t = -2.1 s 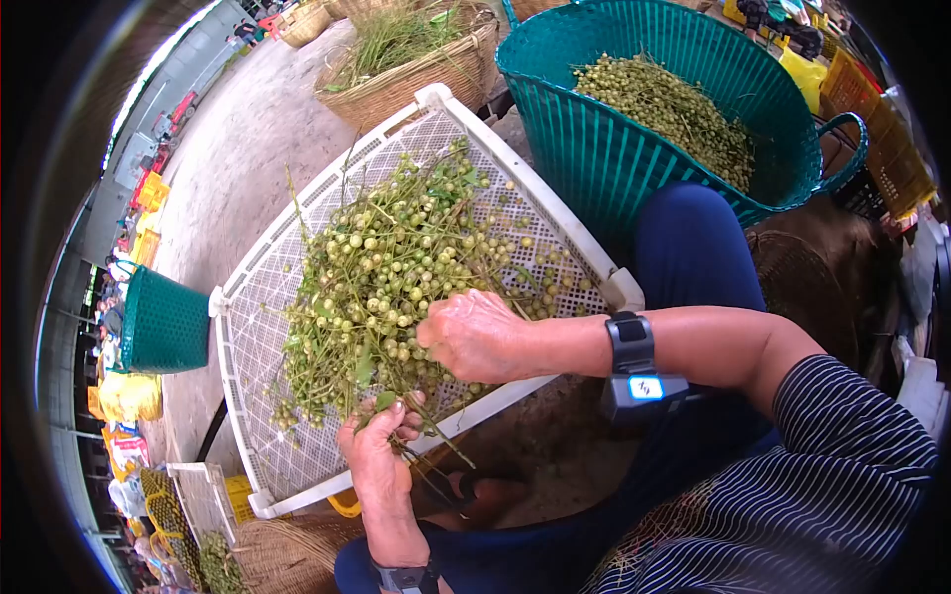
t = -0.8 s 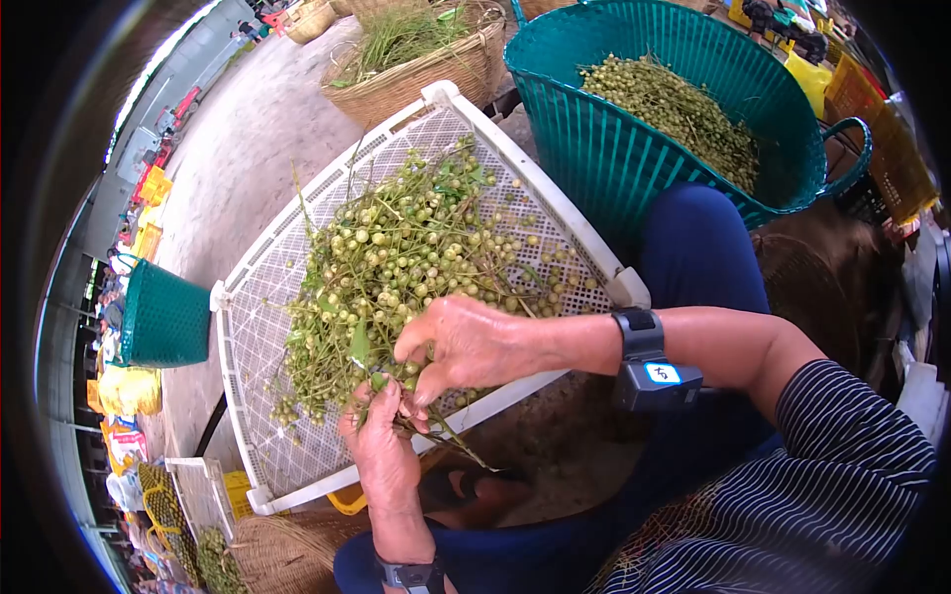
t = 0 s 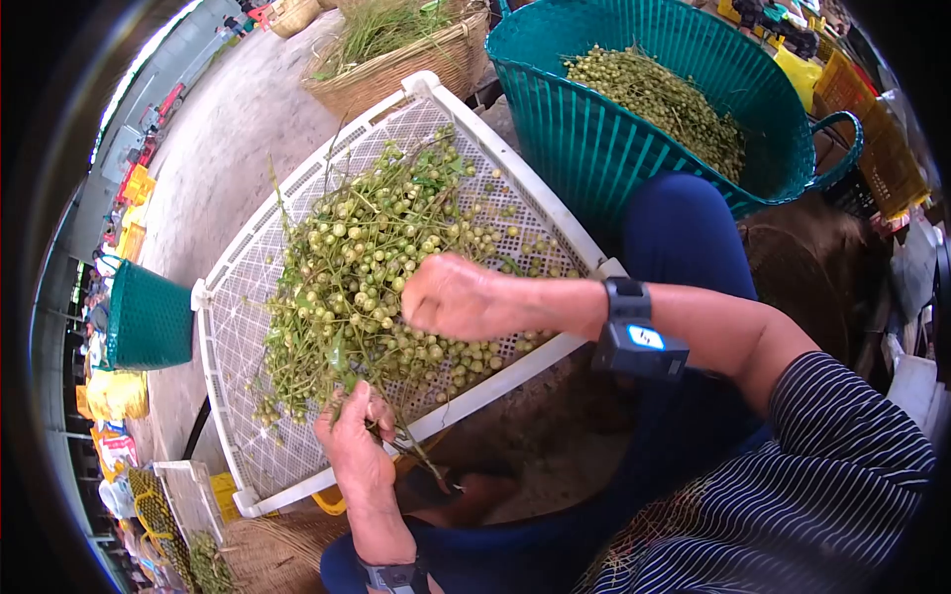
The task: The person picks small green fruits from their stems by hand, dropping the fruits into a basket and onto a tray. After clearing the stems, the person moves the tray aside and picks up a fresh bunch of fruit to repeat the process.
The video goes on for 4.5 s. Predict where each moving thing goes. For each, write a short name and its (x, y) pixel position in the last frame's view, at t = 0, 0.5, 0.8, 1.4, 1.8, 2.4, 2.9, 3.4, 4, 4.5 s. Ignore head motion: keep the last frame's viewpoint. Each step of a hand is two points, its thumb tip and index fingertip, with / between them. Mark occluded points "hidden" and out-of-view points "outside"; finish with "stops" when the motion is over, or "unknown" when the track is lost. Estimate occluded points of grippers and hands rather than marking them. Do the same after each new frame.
bunch of leafy stems with small green fruits: (351, 379) (357, 379) (360, 383) (348, 378) (324, 383) (345, 372) (330, 378) (330, 375) (339, 374) (348, 374)
left hand: (362, 383)/(363, 388) (377, 374)/(375, 375) (376, 380)/(378, 380) (357, 372)/(354, 389) (330, 397)/(331, 401) (353, 381)/(357, 383) (335, 387)/(336, 390) (327, 385)/(343, 394) (337, 388)/(352, 394) (351, 390)/(363, 394)
right hand: (428, 315)/(433, 318) (418, 363)/(434, 355) (418, 354)/(432, 351) (446, 314)/(442, 314) (417, 331)/(417, 337) (400, 384)/(413, 384) (416, 281)/(411, 294) (398, 368)/(395, 359) (391, 333)/(404, 344) (414, 277)/(417, 297)

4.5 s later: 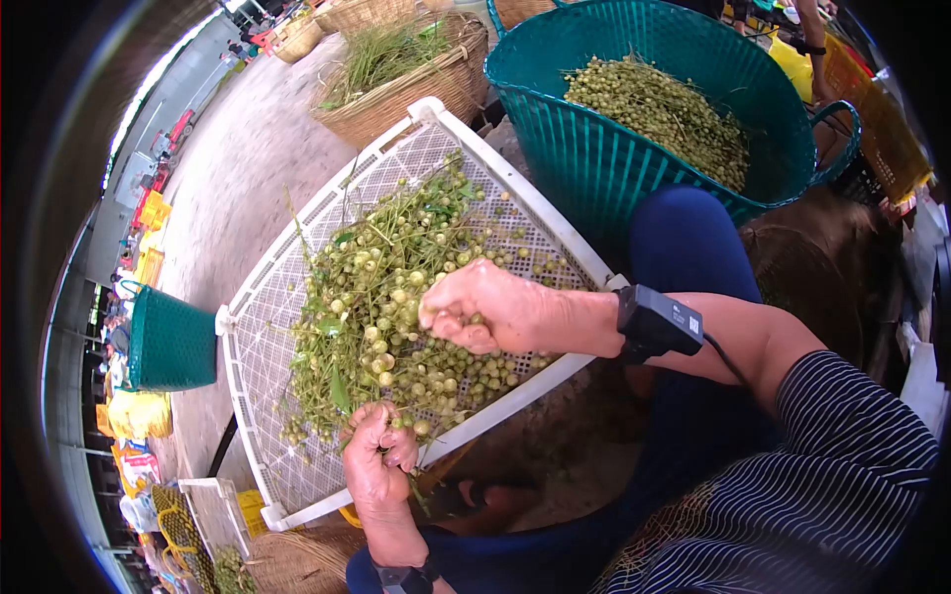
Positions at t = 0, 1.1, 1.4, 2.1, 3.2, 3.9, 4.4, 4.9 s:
bunch of leafy stems with small green fruits: (371, 395) (376, 396) (380, 392) (382, 394) (369, 400) (387, 392) (400, 394) (351, 399)
left hand: (374, 409)/(385, 413) (388, 409)/(387, 417) (402, 400)/(395, 414) (401, 404)/(387, 413) (381, 407)/(376, 417) (405, 403)/(396, 412) (422, 404)/(421, 417) (366, 406)/(363, 415)
right hand: (428, 305)/(431, 323) (431, 275)/(437, 290) (407, 373)/(418, 359) (423, 296)/(432, 312) (432, 346)/(436, 336) (419, 354)/(431, 371) (416, 338)/(424, 350) (438, 314)/(444, 324)

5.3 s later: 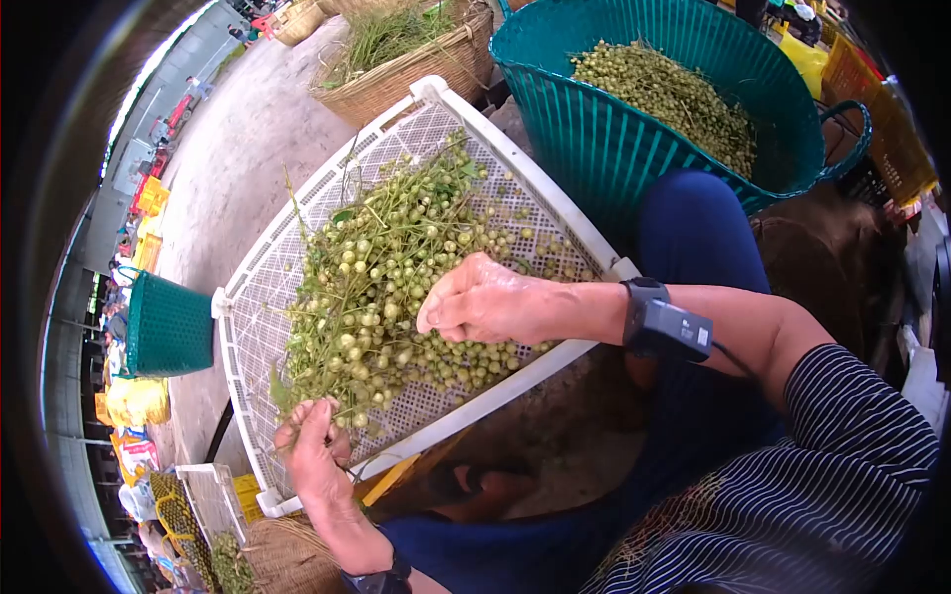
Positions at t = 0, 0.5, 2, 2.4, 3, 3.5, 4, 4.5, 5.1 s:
left hand: (320, 403)/(318, 408) (331, 407)/(301, 418) (314, 425)/(310, 425) (307, 417)/(310, 423) (303, 400)/(318, 406) (308, 393)/(324, 399) (309, 399)/(322, 403) (315, 403)/(328, 406) (318, 401)/(332, 406)
right hand: (436, 326)/(435, 335) (393, 348)/(386, 337) (396, 359)/(405, 362) (411, 338)/(412, 350) (782, 212)/(788, 216) (570, 321)/(572, 319) (508, 336)/(506, 328) (473, 368)/(471, 363) (493, 311)/(502, 309)

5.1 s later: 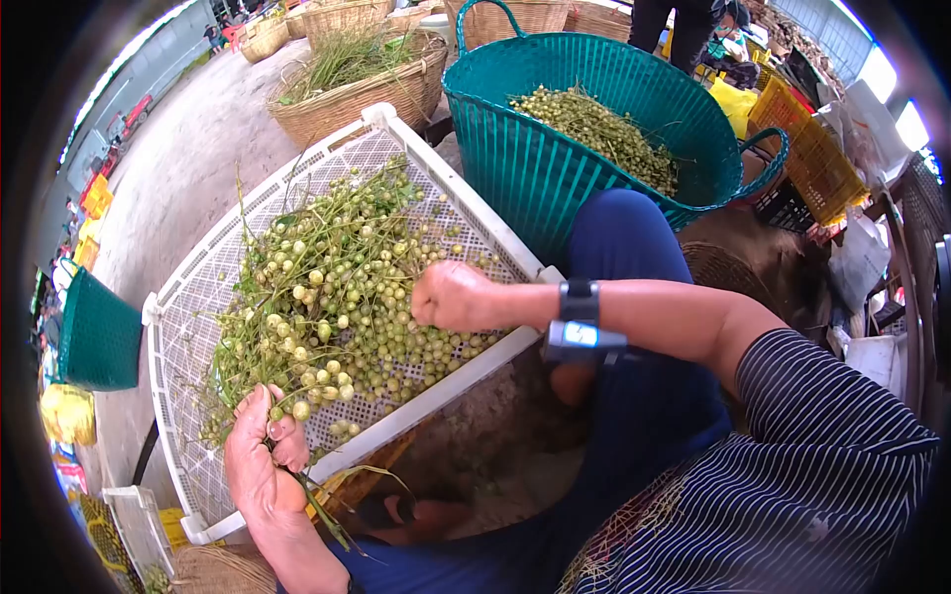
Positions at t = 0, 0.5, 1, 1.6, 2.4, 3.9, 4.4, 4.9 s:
bunch of leafy stems with small green fruits: (276, 383) (276, 391) (279, 391) (283, 392) (294, 418) (276, 404) (293, 406) (255, 395)
right hand: (426, 316)/(434, 315) (441, 307)/(436, 304) (456, 326)/(466, 321) (442, 357)/(439, 352) (394, 467)/(400, 466) (353, 434)/(360, 429) (323, 408)/(331, 402) (344, 367)/(333, 348)

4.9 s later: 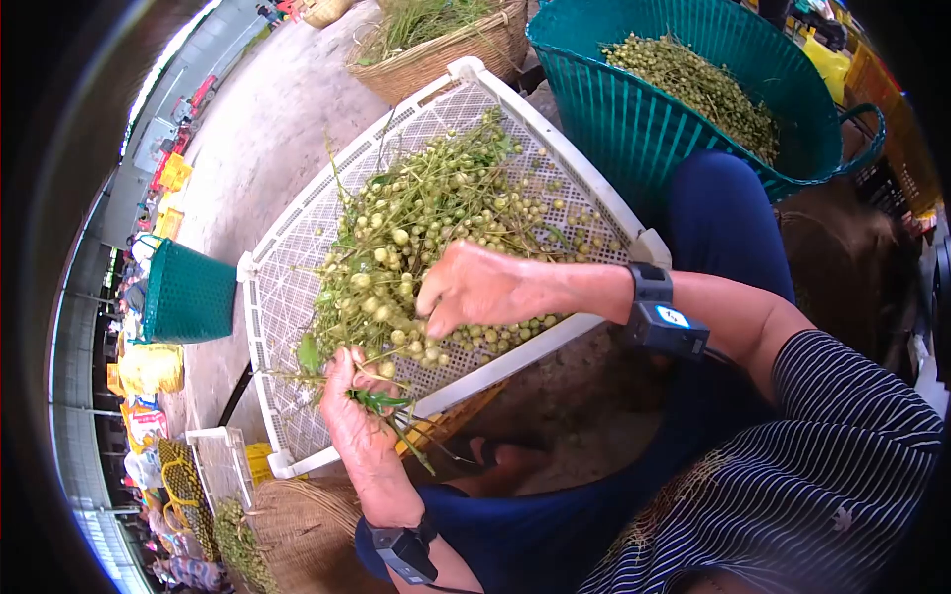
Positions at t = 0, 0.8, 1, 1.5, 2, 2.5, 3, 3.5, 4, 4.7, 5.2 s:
bunch of leafy stems with small green fruits: (354, 350) (357, 335) (358, 336) (374, 331) (370, 334) (378, 330) (366, 335) (363, 335) (362, 338) (373, 338) (389, 341)
left hand: (338, 346)/(354, 356) (343, 331)/(354, 343) (345, 330)/(356, 343) (369, 324)/(374, 339) (361, 330)/(369, 342) (364, 325)/(373, 336) (346, 326)/(364, 335) (343, 326)/(358, 332) (344, 327)/(356, 334) (356, 330)/(375, 340) (384, 336)/(396, 357)
right hand: (442, 325)/(431, 306) (470, 312)/(472, 300) (447, 339)/(439, 313) (449, 323)/(461, 314) (445, 338)/(449, 327) (442, 322)/(458, 319) (450, 356)/(459, 348) (462, 339)/(466, 329) (456, 382)/(427, 365) (473, 319)/(463, 304) (464, 315)/(476, 298)

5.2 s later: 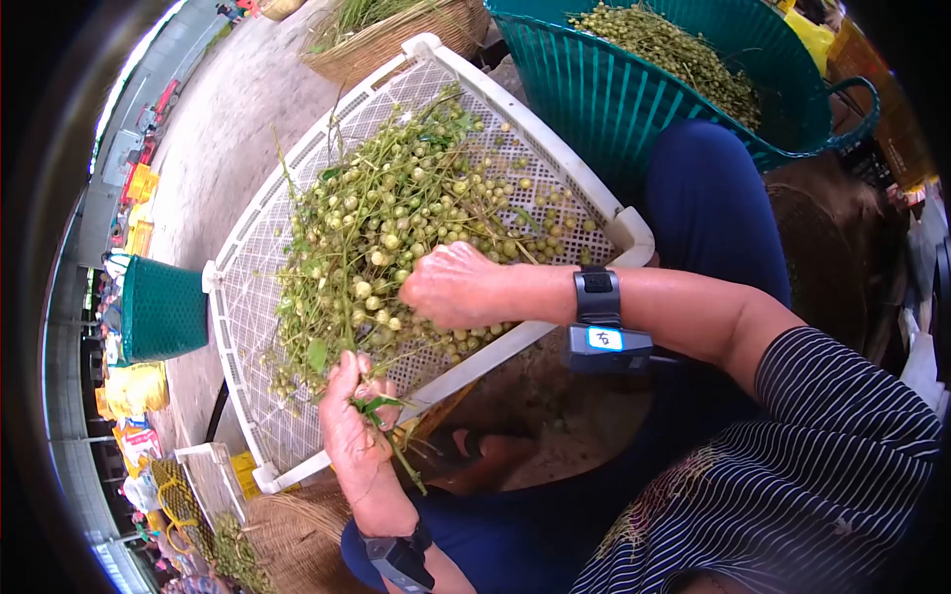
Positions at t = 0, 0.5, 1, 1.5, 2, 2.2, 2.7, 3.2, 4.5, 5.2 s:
bunch of leafy stems with small green fruits: (348, 353) (355, 356) (339, 364) (368, 360) (366, 359) (365, 359) (356, 362) (348, 360) (361, 352) (349, 358)
left hand: (342, 349)/(357, 370) (356, 357)/(365, 377) (338, 365)/(344, 384) (368, 365)/(370, 379) (373, 365)/(370, 381) (371, 366)/(376, 381) (372, 370)/(377, 371) (364, 373)/(354, 374) (384, 372)/(357, 368) (365, 373)/(342, 378)
right hand: (428, 314)/(440, 295) (389, 346)/(409, 322) (403, 283)/(394, 262) (429, 283)/(441, 273) (397, 337)/(397, 316) (385, 326)/(390, 313) (409, 312)/(413, 311) (441, 295)/(447, 285) (424, 298)/(418, 274) (440, 282)/(424, 255)

